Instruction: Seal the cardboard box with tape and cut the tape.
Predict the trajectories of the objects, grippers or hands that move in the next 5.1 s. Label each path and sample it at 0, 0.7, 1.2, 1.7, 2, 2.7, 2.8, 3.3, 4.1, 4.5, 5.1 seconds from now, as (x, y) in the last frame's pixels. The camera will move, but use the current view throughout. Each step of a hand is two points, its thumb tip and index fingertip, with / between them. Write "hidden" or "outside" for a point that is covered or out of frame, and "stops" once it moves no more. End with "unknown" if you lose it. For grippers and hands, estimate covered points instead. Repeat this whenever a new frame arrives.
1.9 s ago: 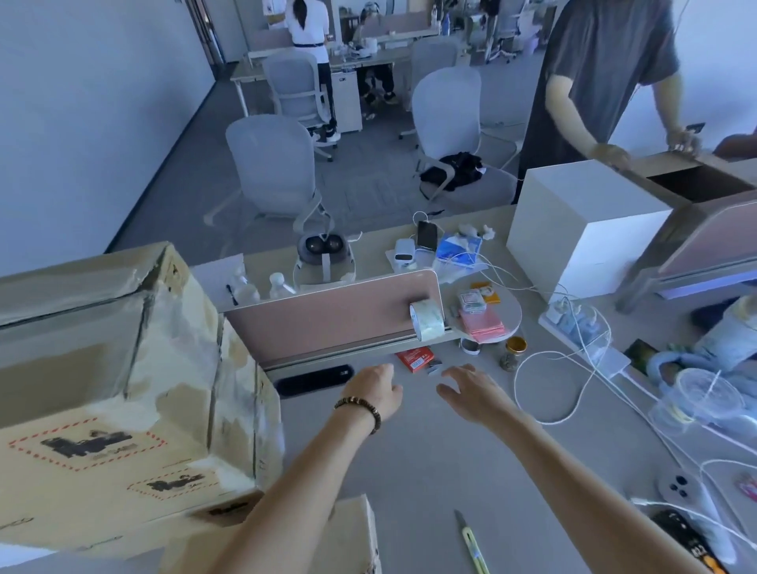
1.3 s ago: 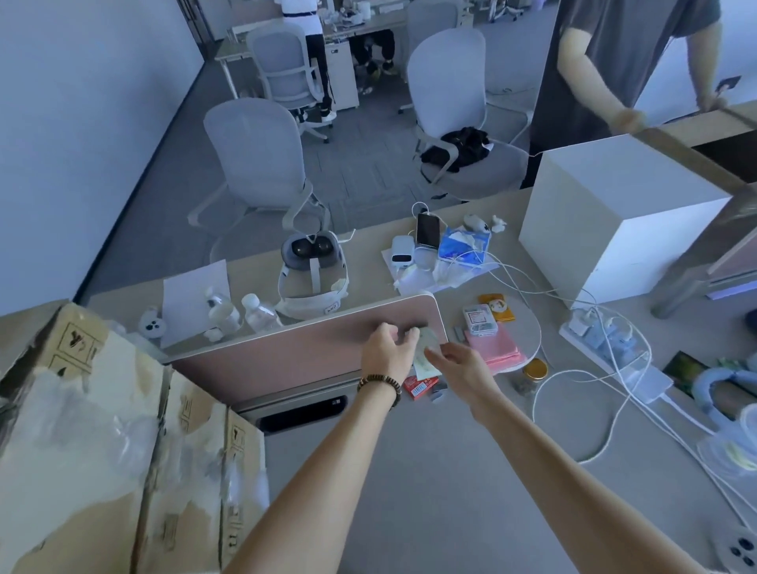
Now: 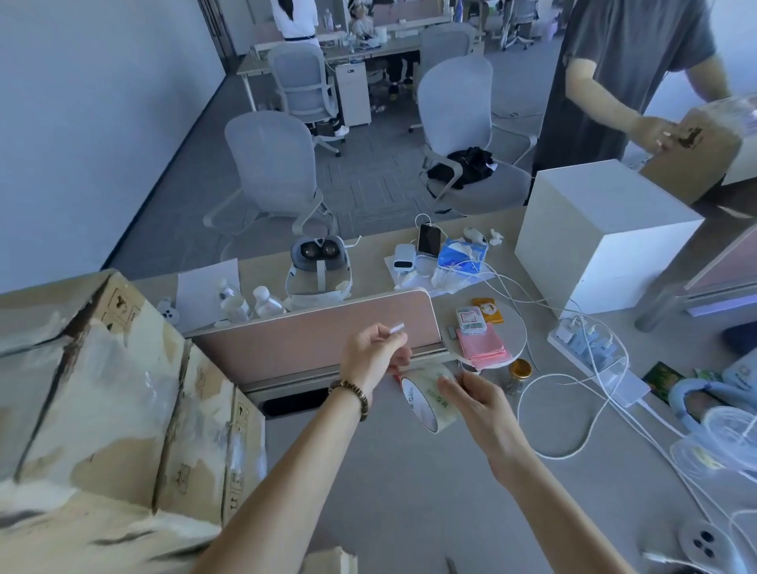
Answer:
roll of clear packing tape: (429, 398) outside outside outside outside outside outside outside outside stops
left hand: (404, 338)/(400, 344) (228, 566)/outside outside outside outside outside outside outside outside outside outside
right hand: (442, 377)/(465, 404) outside outside outside outside outside outside outside outside outside outside

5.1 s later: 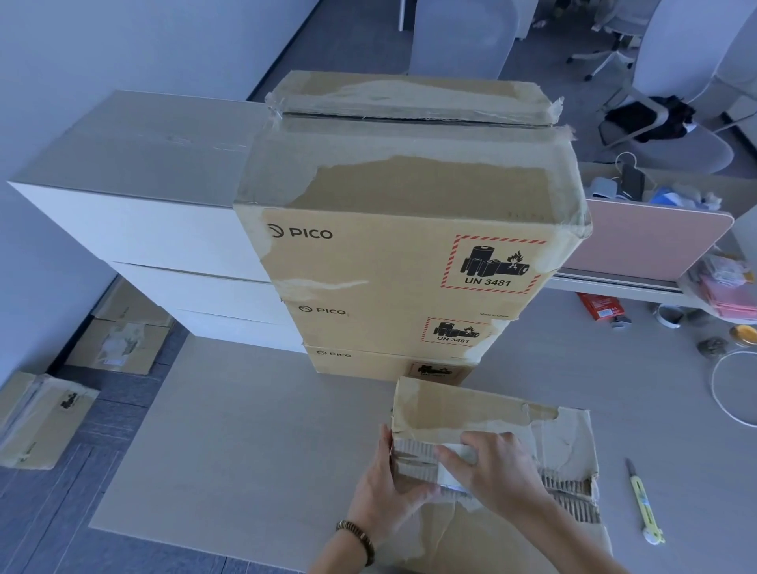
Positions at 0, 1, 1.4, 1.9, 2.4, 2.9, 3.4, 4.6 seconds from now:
roll of clear packing tape: (455, 467) (493, 480) (527, 491) (529, 494) (556, 504) (561, 492) (558, 491) (613, 504)
small cardboard box with torn corrugated seam: (487, 479) (492, 486) (508, 487) (509, 491) (530, 489) stops
left hand: (439, 488)/(400, 419) (448, 490)/(416, 408) (453, 494)/(425, 413) (459, 492)/(427, 414) (456, 493)/(424, 412) (458, 499)/(415, 422) (521, 512)/(459, 434) (571, 532)/(510, 445)
right hand: (437, 447)/(485, 468) (481, 458)/(527, 473) (525, 470)/(565, 485) (522, 470)/(555, 500) (551, 494)/(560, 506) (550, 480)/(595, 499) (541, 477)/(593, 501) (606, 479)/(647, 518)

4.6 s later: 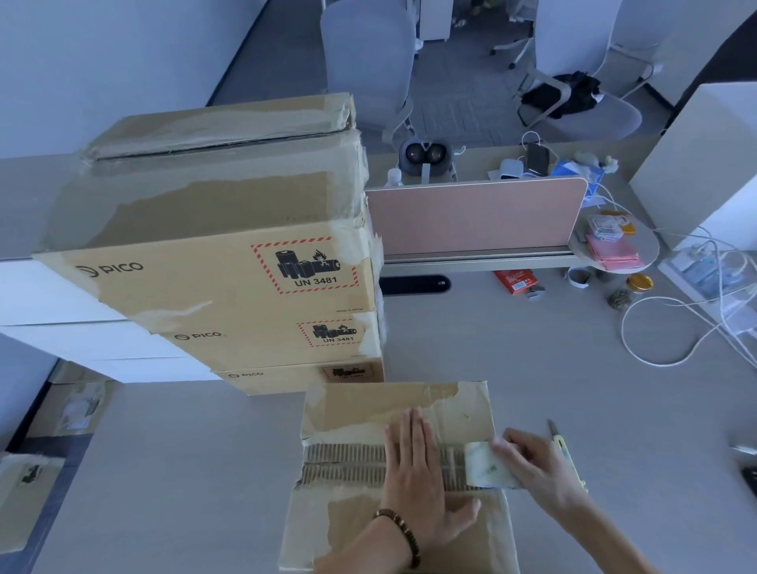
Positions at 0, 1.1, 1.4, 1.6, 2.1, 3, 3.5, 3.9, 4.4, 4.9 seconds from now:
roll of clear packing tape: (490, 465) (526, 467) (529, 462) (530, 463) (533, 465) (532, 472) (520, 476) (528, 475) (522, 468) (522, 445)
left hand: (472, 500)/(417, 429) (487, 499)/(436, 427) (512, 496)/(469, 421) (503, 499)/(465, 431) (510, 506)/(476, 426) (459, 517)/(425, 438) (436, 519)/(423, 440) (438, 519)/(430, 437) (444, 500)/(430, 429) (480, 450)/(476, 419)
right hand: (484, 443)/(518, 471) (509, 444)/(557, 464) (519, 438)/(562, 460) (541, 445)/(564, 456) (535, 451)/(556, 458) (526, 466)/(557, 467) (518, 469)/(523, 464) (514, 469)/(542, 467) (525, 462)/(528, 460) (507, 446)/(536, 432)

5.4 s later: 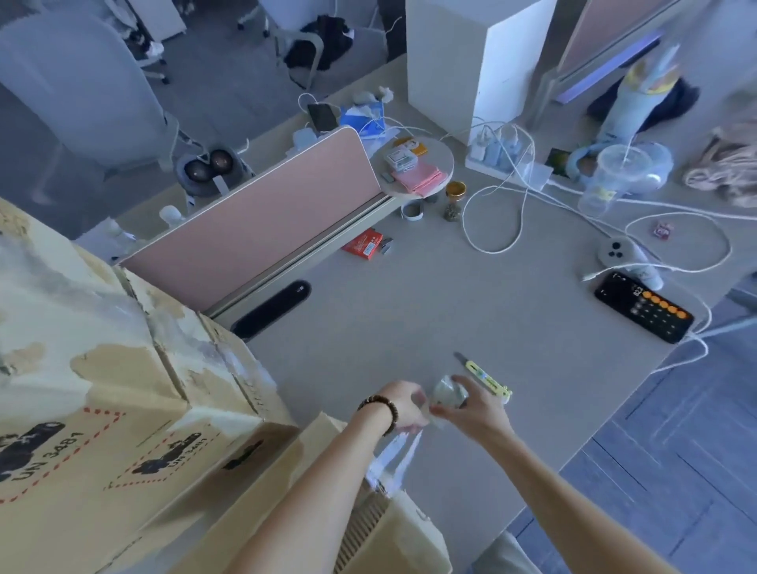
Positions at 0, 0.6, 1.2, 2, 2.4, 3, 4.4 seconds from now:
yellow-green utility knife: (484, 378) (485, 361) (486, 356) (422, 447) (419, 440) (407, 443) (473, 440)
right hand: (431, 405)/(448, 378) (488, 377)/(490, 374) (487, 379)/(482, 376) (438, 452)/(426, 447) (437, 442)/(431, 444) (423, 443)/(409, 438) (484, 452)/(484, 453)

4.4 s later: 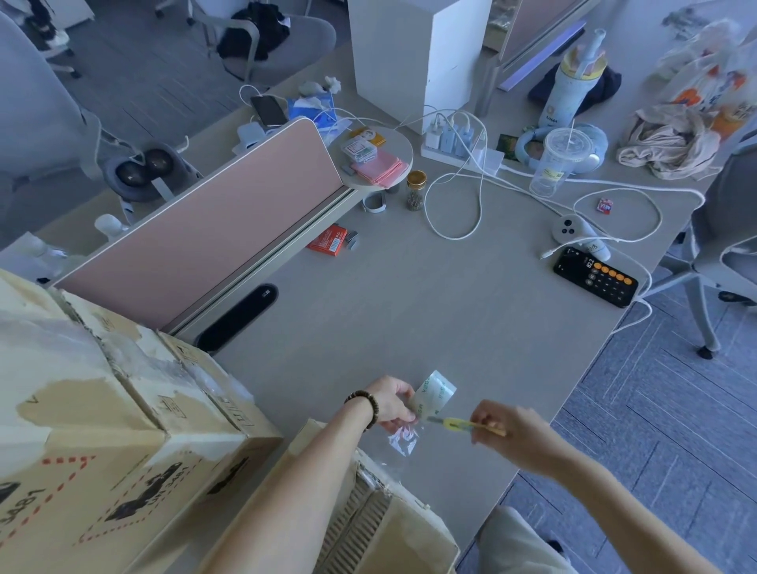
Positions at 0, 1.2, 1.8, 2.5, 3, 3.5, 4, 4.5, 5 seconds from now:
roll of clear packing tape: (433, 394) (424, 400) (413, 340) (348, 245) (311, 213) stops
yellow-green utility knife: (462, 425) (460, 352) stops
left hand: (410, 419)/(415, 410) (405, 417)/(401, 399) (367, 339)/(359, 337) (303, 209)/(293, 210) (274, 166)/(263, 169) (271, 169)/(260, 163) (277, 158)/(256, 155) (267, 161)/(257, 158) (283, 189)/(256, 158)
right hand: (475, 435)/(475, 436) (427, 396)/(445, 380) (407, 333)/(427, 327) (345, 238)/(365, 247) (310, 202)/(339, 212) (306, 200)/(332, 215) (306, 201)/(330, 212) (303, 196)/(315, 212) (339, 190)/(336, 194)

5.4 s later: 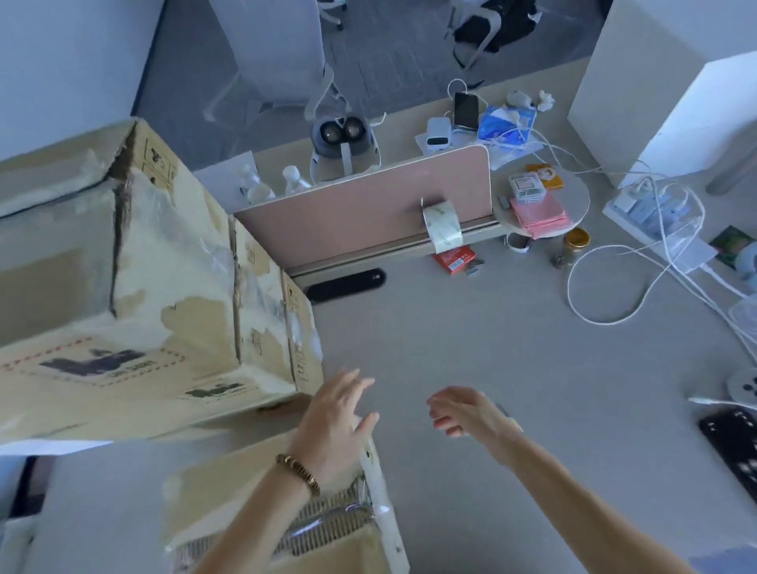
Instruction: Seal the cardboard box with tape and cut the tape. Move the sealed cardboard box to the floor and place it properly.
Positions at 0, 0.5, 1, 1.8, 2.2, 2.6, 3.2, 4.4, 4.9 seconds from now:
small cardboard box with torn corrugated seam: (290, 515) (290, 515) (290, 515) (290, 515) (290, 515) (290, 515) (290, 515) (303, 515) (296, 541)
left hand: (377, 406)/(373, 372) (371, 542)/(332, 446) (375, 530)/(341, 455) (374, 526)/(351, 453) (374, 527)/(349, 452) (373, 526)/(349, 452) (372, 525)/(349, 454) (189, 565)/outside outside
right hand: (434, 408)/(431, 412) (389, 483)/(390, 476) (400, 486)/(410, 478) (369, 485)/(388, 476) (377, 494)/(376, 493) (375, 500)/(375, 495) (378, 463)/(372, 470) (337, 489)/(349, 495) (337, 573)/(351, 505)

